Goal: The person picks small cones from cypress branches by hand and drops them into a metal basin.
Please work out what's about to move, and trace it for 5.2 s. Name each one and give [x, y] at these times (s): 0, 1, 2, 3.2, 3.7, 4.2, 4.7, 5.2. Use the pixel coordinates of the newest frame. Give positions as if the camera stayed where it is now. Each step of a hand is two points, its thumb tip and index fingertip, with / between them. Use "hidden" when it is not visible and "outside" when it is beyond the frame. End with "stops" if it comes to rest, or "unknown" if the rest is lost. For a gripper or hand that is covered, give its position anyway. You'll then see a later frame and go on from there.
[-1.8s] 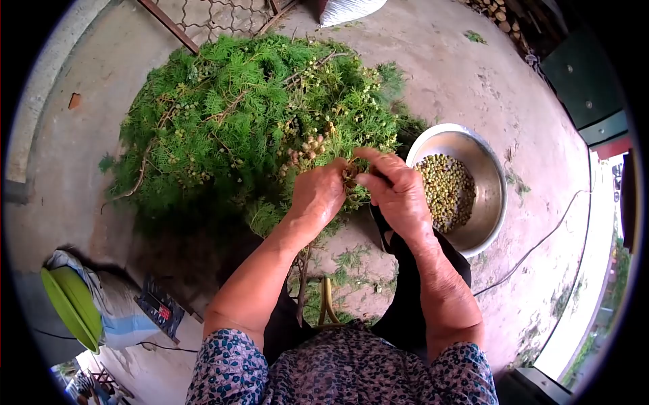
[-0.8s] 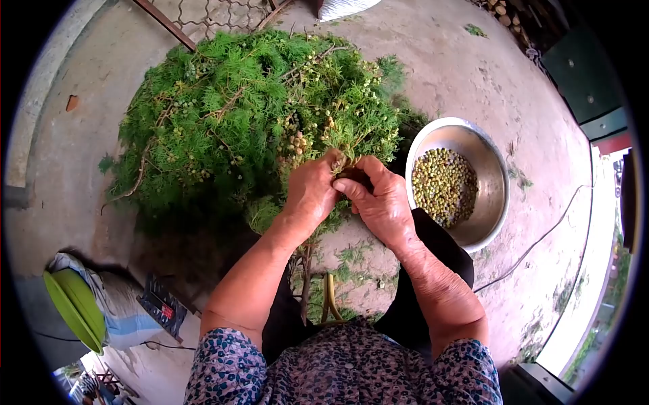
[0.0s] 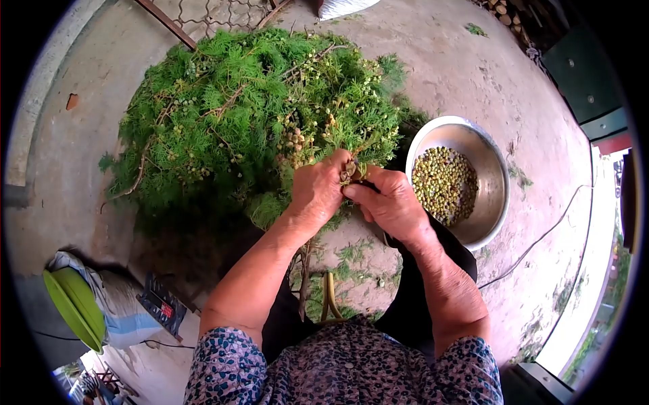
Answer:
cypress branch with brownish cones: [310, 182] [321, 176] [313, 175] [333, 199] [358, 185] [355, 217] [351, 209] [377, 193]
left hand: [343, 170]/[343, 162] [365, 173]/[363, 148] [356, 177]/[353, 163] [330, 154]/[331, 155] [345, 148]/[346, 147] [354, 179]/[356, 171] [369, 222]/[337, 173] [324, 245]/[328, 232]
right hand: [350, 192]/[355, 191] [383, 169]/[376, 172] [353, 200]/[360, 179] [498, 178]/[494, 176] outside [354, 278]/[380, 243] [354, 280]/[357, 277] [365, 273]/[366, 282]

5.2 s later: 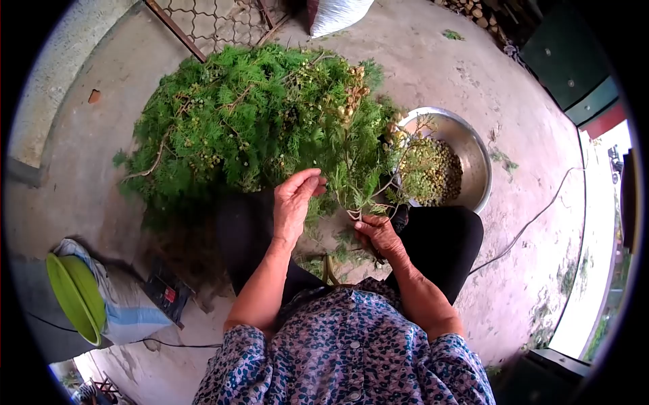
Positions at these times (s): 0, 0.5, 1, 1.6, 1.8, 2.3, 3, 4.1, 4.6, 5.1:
cypress branch with brownish cones: [360, 152] [322, 178] [323, 184] [328, 182] [327, 182] [325, 190] [338, 187] [328, 191] [324, 190] [323, 190]
left hand: [317, 178]/[320, 170] [338, 185]/[333, 176] [335, 191]/[339, 190] [357, 208]/[358, 205] [361, 211]/[364, 213] [352, 224]/[357, 221] [358, 224]/[366, 215] [349, 213]/[351, 205] [345, 214]/[346, 204] [346, 214]/[348, 209]
right hand: [356, 224]/[359, 232] [346, 249]/[348, 252] [345, 253]/[352, 260] [344, 254]/[348, 258] [344, 258]/[348, 261] [381, 229]/[381, 226] [387, 177]/[391, 177] [375, 184]/[373, 188] [374, 183]/[368, 187] [397, 176]/[393, 180]

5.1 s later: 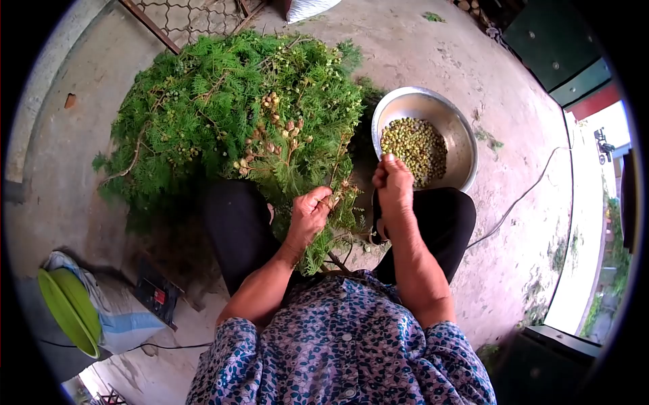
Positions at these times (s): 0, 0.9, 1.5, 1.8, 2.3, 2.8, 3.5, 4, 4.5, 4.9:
cypress branch with brownish cones: [304, 174] [302, 175] [297, 178] [296, 178] [297, 178] [299, 178] [295, 181] [304, 180] [297, 168] [303, 154]
left hand: [331, 198]/[332, 193] [327, 198]/[329, 187] [328, 199]/[329, 191] [325, 199]/[327, 194] [326, 200]/[331, 190] [328, 195]/[329, 188] [322, 186]/[323, 182] [314, 184]/[316, 169] [316, 176]/[319, 163] [323, 160]/[324, 143]
right hand: [382, 156]/[377, 161] [350, 181]/[351, 171] [343, 189]/[340, 176] [372, 161]/[367, 165] [339, 190]/[337, 179] [353, 184]/[350, 187] [416, 154]/[410, 153] [440, 149]/[460, 137] [358, 204]/[360, 189] [330, 221]/[327, 221]

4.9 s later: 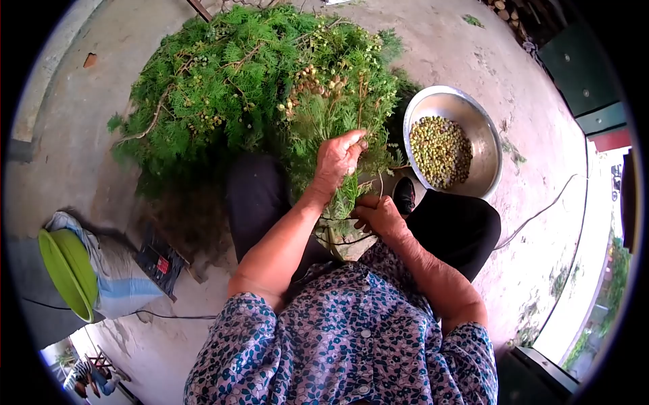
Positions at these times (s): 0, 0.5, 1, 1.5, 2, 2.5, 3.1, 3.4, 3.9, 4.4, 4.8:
cypress branch with brownish cones: [340, 137] [349, 144] [331, 162] [348, 150] [383, 113] [371, 108] [392, 103] [393, 100] [369, 105] [375, 119] [382, 107]
left hand: [360, 146]/[364, 129] [322, 160]/[320, 156] [384, 251]/[382, 248] [380, 275]/[375, 270] [313, 188]/[316, 174] [275, 138]/[298, 122] [291, 144]/[293, 129] [286, 139]/[285, 132] [278, 132]/[280, 125] [261, 129]/[269, 125] [241, 129]/[244, 126]
right hand: [357, 210]/[353, 209] [359, 197]/[354, 197] [348, 222]/[350, 222] [369, 200]/[365, 196] [398, 180]/[392, 189] [397, 183]/[393, 193] [413, 176]/[408, 180] [412, 176]/[406, 181] [396, 180]/[391, 187] [402, 176]/[396, 188] [402, 180]/[397, 192]

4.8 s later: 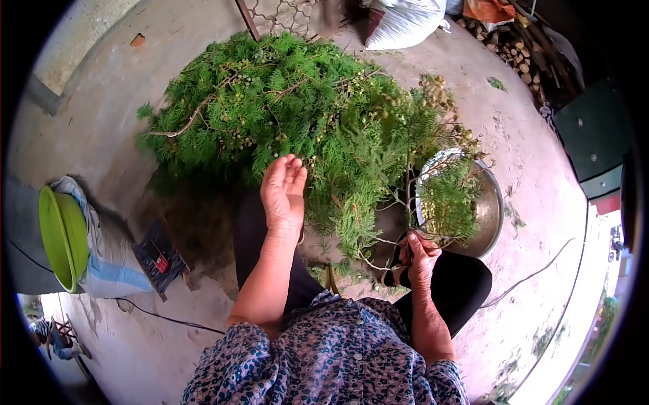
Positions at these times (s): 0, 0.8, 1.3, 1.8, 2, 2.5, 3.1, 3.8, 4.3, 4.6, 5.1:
cypress branch with brownish cones: [406, 167] [384, 168] [387, 170] [385, 178] [381, 175] [376, 178] [361, 197] [350, 211] [347, 214] stops
small green cypress sprig: hidden hidden [309, 155] [280, 165] hidden hidden hidden hidden hidden hidden hidden
left hand: [281, 162]/[285, 160] [343, 160]/[319, 153] [349, 178]/[347, 171] [302, 171]/[288, 162] [311, 167]/[298, 154] [385, 179]/[384, 162] [373, 174]/[370, 163] [368, 181]/[369, 179] [376, 189]/[376, 186] [377, 196]/[378, 192] [369, 186]/[370, 191]
right hand: [411, 234]/[405, 243] [389, 241]/[389, 246] [395, 234]/[395, 238] [392, 236]/[392, 241] [389, 238]/[392, 249] [381, 245]/[384, 254] [360, 257]/[366, 261] [390, 194]/[391, 179] [384, 193]/[386, 181] [384, 191]/[381, 188] [379, 197]/[379, 187]

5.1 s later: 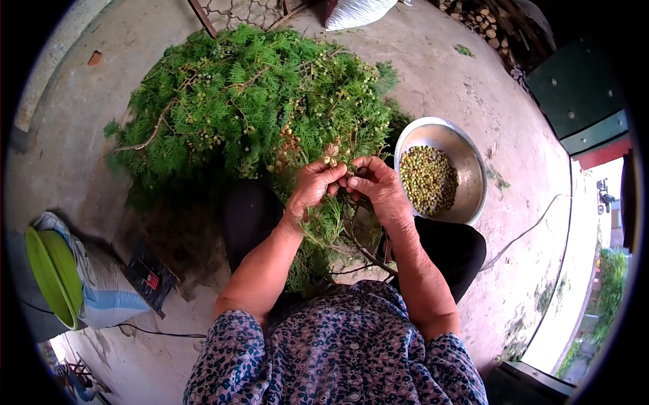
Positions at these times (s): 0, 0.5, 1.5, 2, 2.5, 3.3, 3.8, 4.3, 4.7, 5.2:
left hand: [343, 166]/[345, 171] [338, 161]/[341, 166] [346, 168]/[347, 170] [344, 170]/[345, 176] [347, 178]/[350, 179] [356, 175]/[355, 180] [346, 170]/[347, 169] [351, 176]/[353, 182] [351, 182]/[349, 187] [351, 175]/[350, 185]
right hand: [355, 175]/[353, 165] [349, 173]/[353, 163] [354, 164]/[353, 160] [370, 160]/[363, 159] [344, 178]/[350, 169] [362, 165]/[359, 166] [366, 164]/[360, 169] [356, 170]/[356, 164] [358, 173]/[356, 173] [372, 169]/[367, 164]

